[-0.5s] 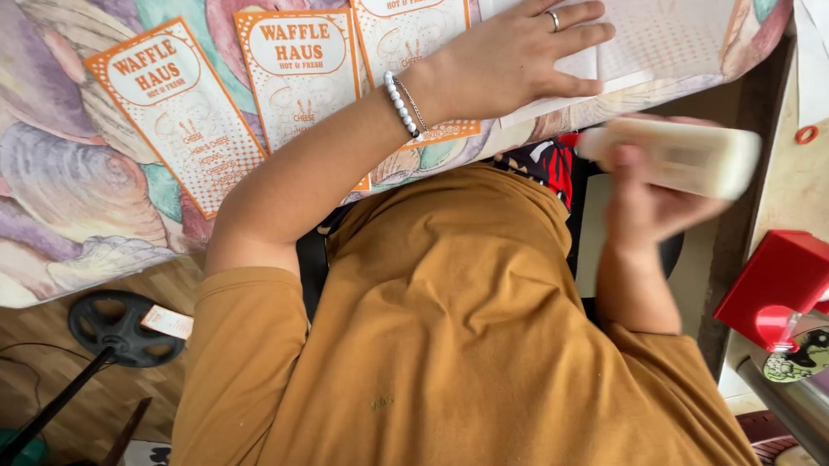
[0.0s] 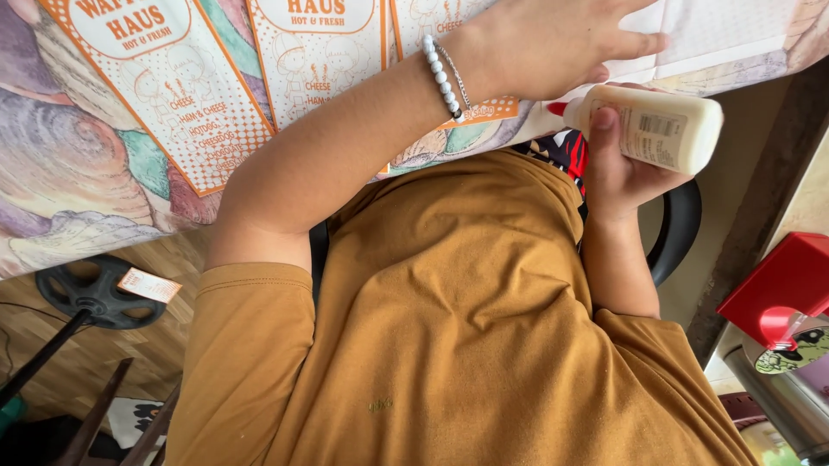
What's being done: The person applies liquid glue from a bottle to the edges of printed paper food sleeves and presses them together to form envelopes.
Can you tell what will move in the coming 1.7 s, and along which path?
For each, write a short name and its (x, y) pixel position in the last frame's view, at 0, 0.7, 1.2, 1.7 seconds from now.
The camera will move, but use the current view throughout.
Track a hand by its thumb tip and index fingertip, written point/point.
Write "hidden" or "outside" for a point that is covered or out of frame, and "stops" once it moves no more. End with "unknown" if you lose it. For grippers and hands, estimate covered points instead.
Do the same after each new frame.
white glue bottle with red tip: (644, 127) (686, 122) (652, 130) (734, 113)
right hand: (610, 110)/(675, 105) (651, 100)/(717, 100) (620, 113)/(699, 112) (714, 93)/(779, 97)

